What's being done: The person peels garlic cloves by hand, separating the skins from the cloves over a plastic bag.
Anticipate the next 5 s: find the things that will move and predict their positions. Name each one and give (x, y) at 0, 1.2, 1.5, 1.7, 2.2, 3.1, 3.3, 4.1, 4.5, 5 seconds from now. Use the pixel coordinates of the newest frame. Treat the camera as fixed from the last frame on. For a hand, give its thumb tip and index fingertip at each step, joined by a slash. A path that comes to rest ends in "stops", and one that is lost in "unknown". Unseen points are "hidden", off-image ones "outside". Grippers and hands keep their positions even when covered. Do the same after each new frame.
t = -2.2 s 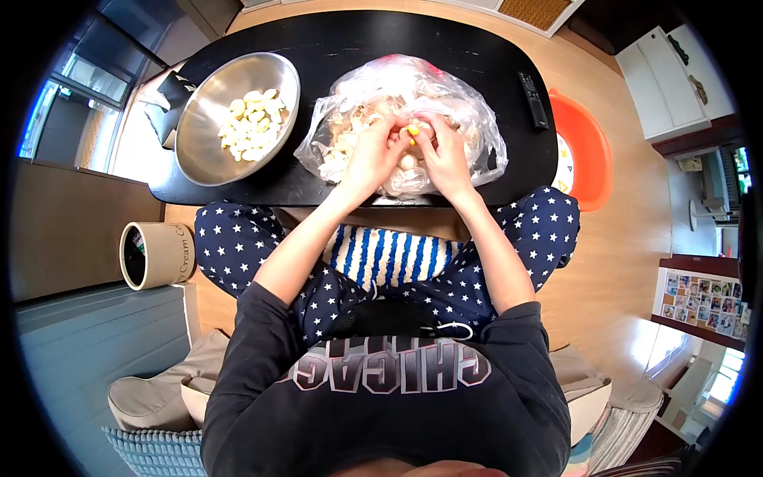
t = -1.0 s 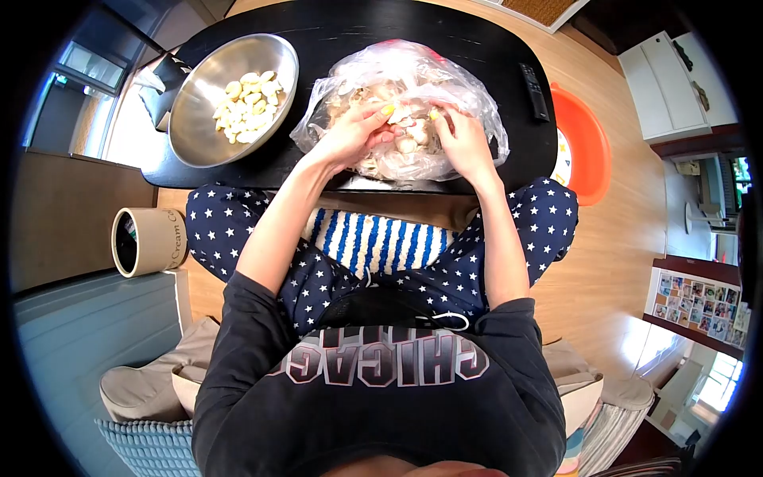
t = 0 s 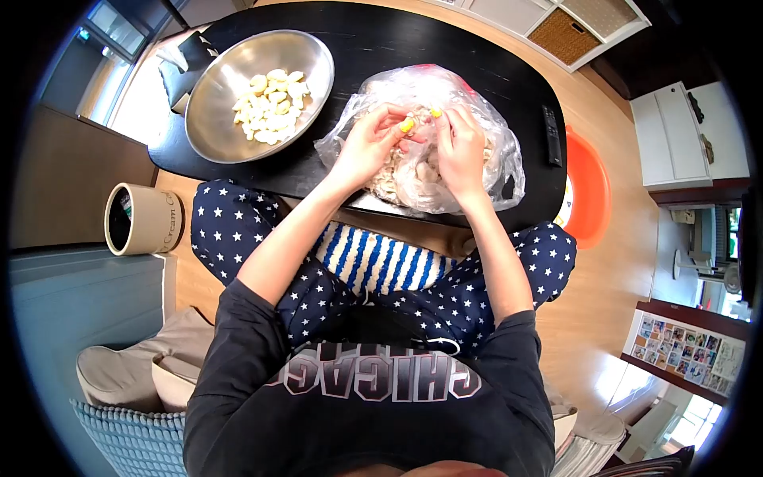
left hand: (406, 126)/(413, 117) (395, 118)/(403, 113) (394, 125)/(397, 115) (396, 119)/(398, 116) (392, 111)/(397, 115) (409, 144)/(411, 137) (401, 141)/(402, 133) (394, 129)/(394, 121) (402, 128)/(411, 113) (399, 120)/(408, 113)
right hand: (436, 120)/(437, 119) (428, 121)/(428, 118) (414, 125)/(411, 116) (413, 124)/(412, 117) (416, 121)/(416, 115) (447, 112)/(448, 111) (461, 106)/(461, 102) (426, 129)/(428, 110) (420, 130)/(425, 114) (422, 117)/(420, 105)

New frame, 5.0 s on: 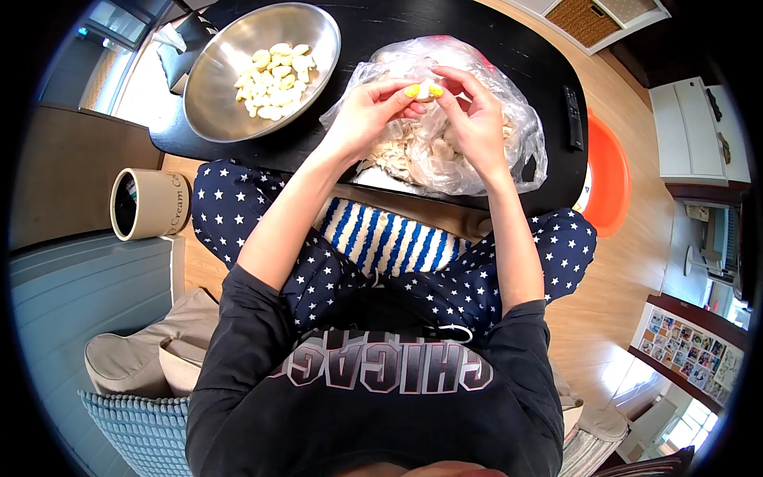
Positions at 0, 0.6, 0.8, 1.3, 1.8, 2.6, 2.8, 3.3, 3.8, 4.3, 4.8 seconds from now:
garlic clove: (423, 91) (421, 87) (421, 87) (413, 90) (406, 94) (410, 93) (413, 95) (415, 96) (415, 97) (414, 90) (421, 99)
right hand: (438, 89)/(435, 76) (430, 92)/(434, 82) (432, 95)/(435, 82) (422, 99)/(425, 83) (414, 103)/(422, 83) (414, 103)/(428, 93) (415, 110)/(426, 99) (416, 105)/(432, 94) (416, 106)/(428, 85) (424, 98)/(437, 79) (431, 94)/(434, 85)

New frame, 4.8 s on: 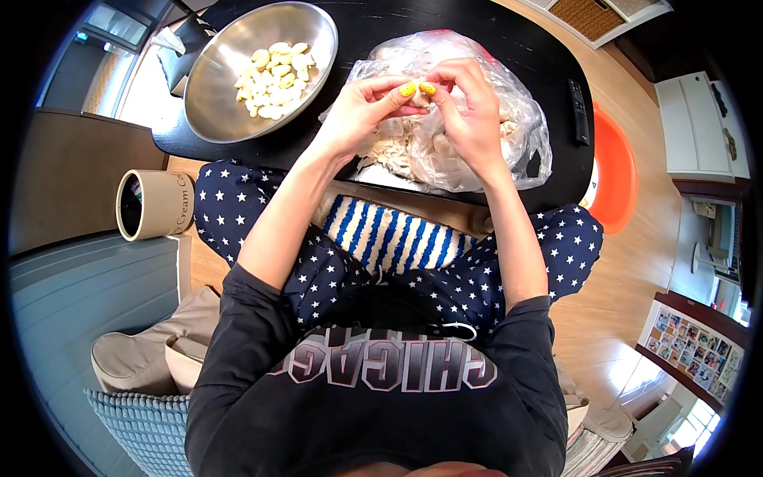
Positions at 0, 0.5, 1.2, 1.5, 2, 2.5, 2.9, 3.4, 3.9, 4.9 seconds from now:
garlic clove: (418, 94) (407, 80) (409, 89) (411, 91) (409, 85) (389, 74) (403, 84) (401, 78) (407, 78) (414, 84)
left hand: (409, 90)/(422, 83) (390, 75)/(405, 75) (402, 84)/(414, 80) (405, 88)/(417, 83) (398, 82)/(411, 78) (377, 69)/(393, 68) (394, 78)/(407, 75) (388, 73)/(407, 69) (393, 77)/(407, 69) (406, 91)/(416, 74)
right hand: (429, 89)/(432, 80) (428, 94)/(429, 87) (425, 91)/(425, 75) (427, 90)/(427, 81) (425, 95)/(427, 85) (428, 92)/(430, 85) (412, 98)/(416, 82) (434, 81)/(435, 77) (432, 87)/(423, 76) (423, 92)/(426, 84)

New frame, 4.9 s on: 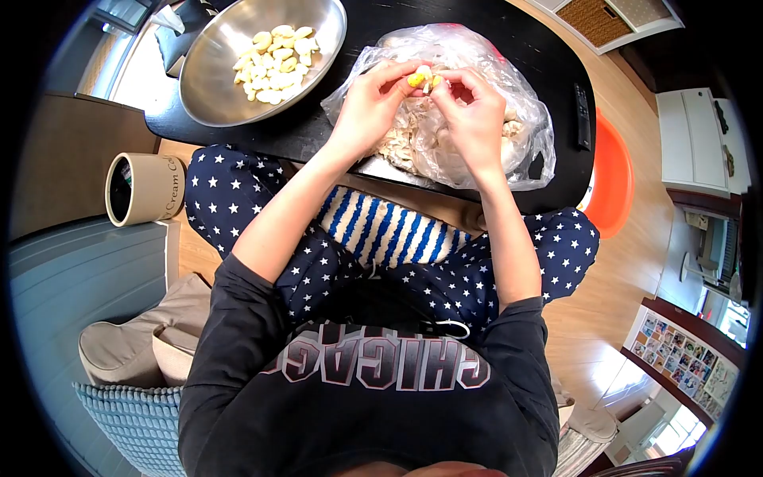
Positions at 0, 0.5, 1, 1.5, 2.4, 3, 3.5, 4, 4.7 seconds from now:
garlic clove: (424, 76) (413, 64) (424, 74) (429, 76) (408, 59) (414, 71) (413, 67) (423, 74) (423, 78)
left hand: (416, 82)/(427, 66) (403, 65)/(413, 54) (409, 79)/(418, 66) (416, 80)/(425, 65) (392, 62)/(409, 54) (399, 70)/(416, 65) (396, 70)/(421, 69) (408, 68)/(432, 71) (408, 73)/(430, 73)

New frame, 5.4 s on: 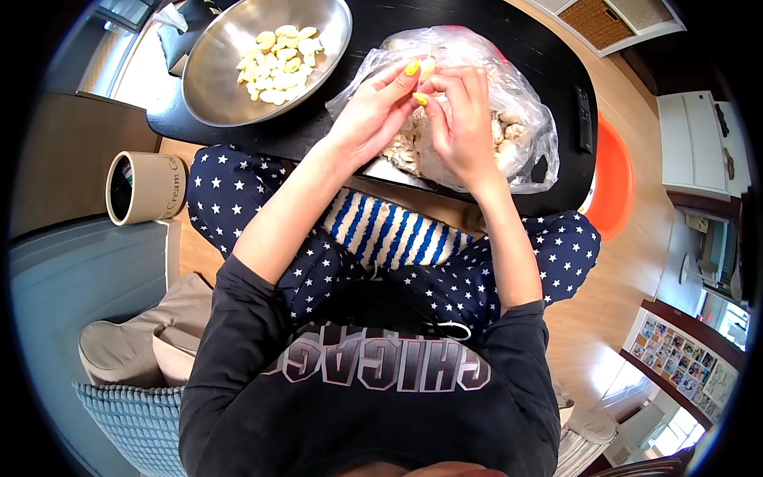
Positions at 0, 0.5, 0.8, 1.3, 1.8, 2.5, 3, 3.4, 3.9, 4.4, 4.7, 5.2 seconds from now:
garlic clove: (424, 70) (410, 60) (412, 67) (418, 71) (426, 81) (424, 88) (423, 94) (425, 86) (420, 82) (427, 87) stops
left hand: (410, 69)/(426, 60) (395, 58)/(417, 52) (402, 63)/(427, 65) (406, 65)/(425, 69) (410, 76)/(427, 77) (408, 87)/(421, 88) (415, 88)/(428, 101) (412, 78)/(429, 89) (407, 75)/(428, 82) (416, 84)/(425, 82) (415, 80)/(423, 76) (422, 84)/(427, 81)
right hand: (425, 98)/(430, 87) (456, 84)/(456, 77) (460, 93)/(464, 89) (437, 98)/(437, 74) (438, 103)/(436, 88) (437, 113)/(426, 90) (436, 117)/(421, 94) (440, 98)/(446, 85) (474, 81)/(477, 67) (444, 90)/(443, 81) (441, 94)/(443, 85) (438, 99)/(442, 93)

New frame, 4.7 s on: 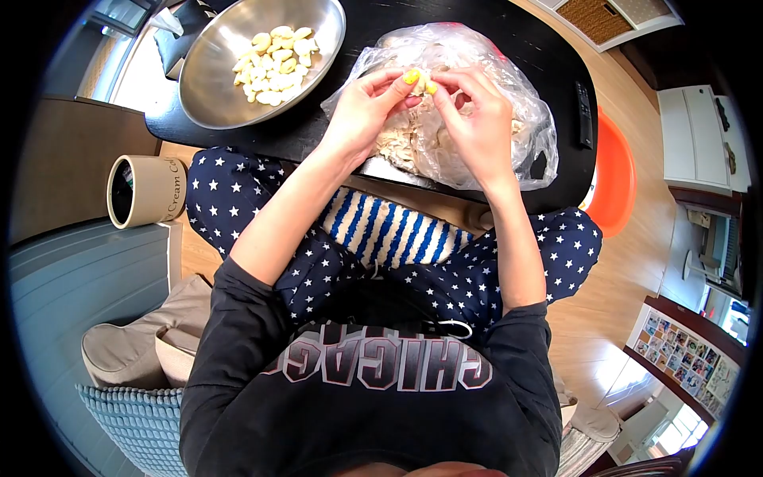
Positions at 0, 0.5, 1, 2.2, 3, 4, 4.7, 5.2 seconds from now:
garlic clove: (420, 82) (422, 84) (423, 86) (429, 82) (412, 64) (421, 77) stops

